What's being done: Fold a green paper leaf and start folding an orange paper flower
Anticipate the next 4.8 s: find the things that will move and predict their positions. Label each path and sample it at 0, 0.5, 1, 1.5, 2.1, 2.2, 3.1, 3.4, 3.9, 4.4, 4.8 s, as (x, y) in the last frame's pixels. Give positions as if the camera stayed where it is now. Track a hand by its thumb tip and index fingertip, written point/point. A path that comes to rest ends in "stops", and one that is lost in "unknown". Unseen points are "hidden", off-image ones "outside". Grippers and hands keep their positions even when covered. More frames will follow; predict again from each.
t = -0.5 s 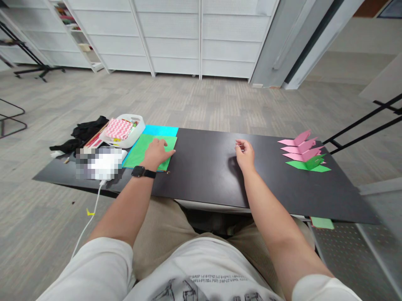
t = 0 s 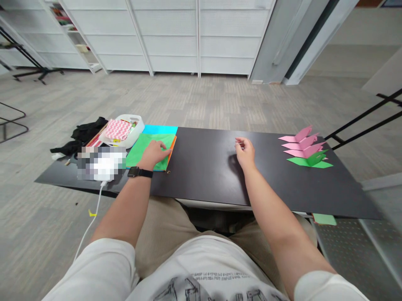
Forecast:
green square paper sheet: (150, 151) (150, 121) (211, 138) (217, 153) (217, 159) (217, 159) (217, 160) (217, 158) (218, 157) (214, 154) (215, 149)
left hand: (171, 151)/(165, 151) (149, 130)/(148, 132) (222, 146)/(223, 147) (208, 151)/(212, 146) (216, 161)/(218, 149) (215, 161)/(217, 149) unknown
right hand: (237, 144)/(236, 140) (237, 144)/(235, 140) (245, 138)/(241, 137) (237, 147)/(240, 137) (223, 157)/(222, 152) (223, 157)/(222, 152) (230, 162)/(228, 151) (231, 162)/(229, 151) (231, 161)/(231, 147) (242, 157)/(232, 150) (236, 156)/(230, 156)

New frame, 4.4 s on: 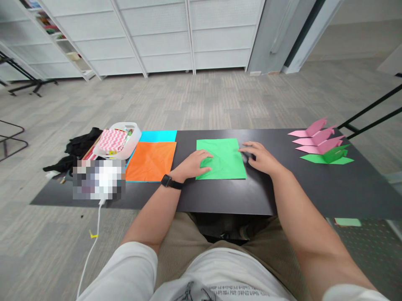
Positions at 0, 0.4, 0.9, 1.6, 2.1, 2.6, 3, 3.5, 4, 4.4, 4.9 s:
green square paper sheet: (219, 159) (219, 154) (222, 148) (222, 147) (224, 151) (224, 152) (224, 151) (222, 152) (222, 154) stops
left hand: (211, 169)/(215, 159) (213, 177)/(214, 161) (207, 171)/(208, 155) (206, 158)/(207, 158) (206, 160)/(205, 154) (205, 161)/(203, 155) (204, 159)/(201, 140) (204, 160)/(207, 148) (219, 160)/(222, 154) (219, 162)/(223, 156) (222, 163)/(223, 157)
right hand: (249, 159)/(238, 152) (242, 159)/(236, 158) (245, 151)/(241, 152) (245, 158)/(241, 158) (243, 158)/(244, 158) (243, 159)/(243, 156) (242, 158)/(244, 139) (241, 157)/(237, 146) (240, 158)/(236, 151) (235, 156)/(234, 145) (226, 164)/(226, 155)

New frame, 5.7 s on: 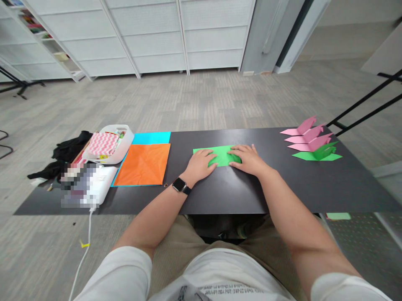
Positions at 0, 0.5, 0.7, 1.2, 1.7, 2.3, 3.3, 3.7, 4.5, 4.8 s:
green square paper sheet: (217, 156) (217, 156) (218, 156) (217, 156) (215, 157) (213, 156) (212, 154) (211, 151) (218, 153) (219, 157)
left hand: (216, 164)/(217, 157) (216, 164)/(217, 157) (216, 164)/(216, 157) (215, 165)/(216, 157) (200, 167)/(197, 149) (202, 154)/(204, 149) (214, 167)/(212, 161) (211, 163)/(210, 161) (211, 164)/(210, 164) (214, 164)/(211, 155)
right hand: (230, 163)/(227, 154) (242, 162)/(240, 147) (244, 152)/(242, 142) (223, 163)/(219, 156) (223, 163)/(219, 157) (222, 163)/(219, 157) (235, 158)/(228, 155) (232, 156)/(229, 157) (229, 160)/(230, 162) (229, 160)/(232, 162)

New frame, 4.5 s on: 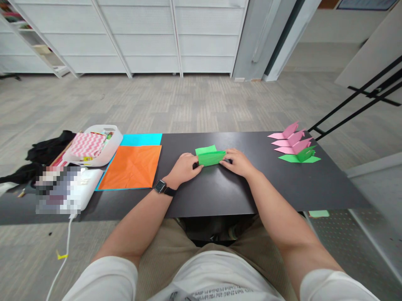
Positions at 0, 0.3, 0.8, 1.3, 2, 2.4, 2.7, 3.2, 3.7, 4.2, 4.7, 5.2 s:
green square paper sheet: (210, 156) (210, 159) (211, 159) (210, 161) (212, 167) (213, 167) (212, 168) (213, 169) (209, 163) stops
left hand: (202, 166)/(201, 166) (205, 166)/(203, 157) (203, 162)/(204, 154) (198, 155)/(203, 160) (202, 167)/(203, 158) (202, 169)/(204, 157) (203, 171)/(207, 156) (205, 175)/(209, 170) (205, 174)/(205, 163) (208, 173)/(205, 166) (206, 172)/(210, 164) (206, 172)/(212, 170)
right hand: (220, 162)/(221, 164) (220, 162)/(223, 164) (222, 158)/(220, 155) (222, 158)/(218, 154) (220, 159)/(215, 155) (220, 159)/(215, 156) (219, 160)/(215, 157) (219, 160)/(216, 159) (217, 160)/(215, 158) (216, 166)/(214, 161) stops

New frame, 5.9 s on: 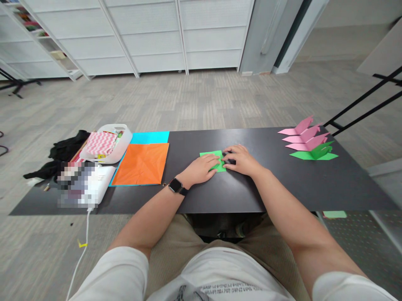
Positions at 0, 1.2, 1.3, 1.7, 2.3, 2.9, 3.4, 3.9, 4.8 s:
green square paper sheet: (214, 161) (214, 162) (214, 162) (214, 162) (214, 163) (213, 162) (214, 159) (215, 158) (194, 141)
left hand: (217, 170)/(221, 166) (217, 173)/(226, 175) (217, 173)/(226, 175) (217, 173)/(226, 174) (202, 156)/(211, 155) (204, 157)/(202, 158) (208, 162)/(211, 152) (210, 160)/(205, 138) (196, 149)/(195, 150)
right hand: (224, 165)/(222, 162) (223, 158)/(224, 150) (223, 156)/(224, 149) (228, 147)/(229, 143) (224, 159)/(223, 156) (224, 160)/(223, 156) (223, 158)/(221, 150) (227, 150)/(227, 150) (229, 151)/(232, 133)

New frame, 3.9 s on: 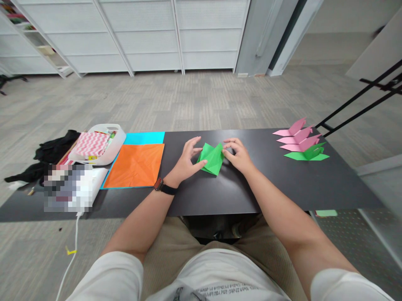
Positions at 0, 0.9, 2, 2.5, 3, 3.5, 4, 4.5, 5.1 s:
green square paper sheet: (211, 159) (190, 142) (206, 158) (208, 161) stops
left hand: (206, 161)/(201, 138) (192, 150)/(191, 151) (209, 169)/(208, 167) (211, 172)/(208, 169) (213, 172)/(209, 170) (214, 173)/(209, 172) (213, 174)/(208, 173) (213, 175)/(209, 171) (213, 174)/(212, 170)
right hand: (223, 151)/(223, 151) (226, 152)/(228, 134) (228, 160)/(223, 158) (227, 158)/(222, 157) (224, 157)/(220, 153) (223, 158)/(219, 154) (222, 158)/(219, 154) stops

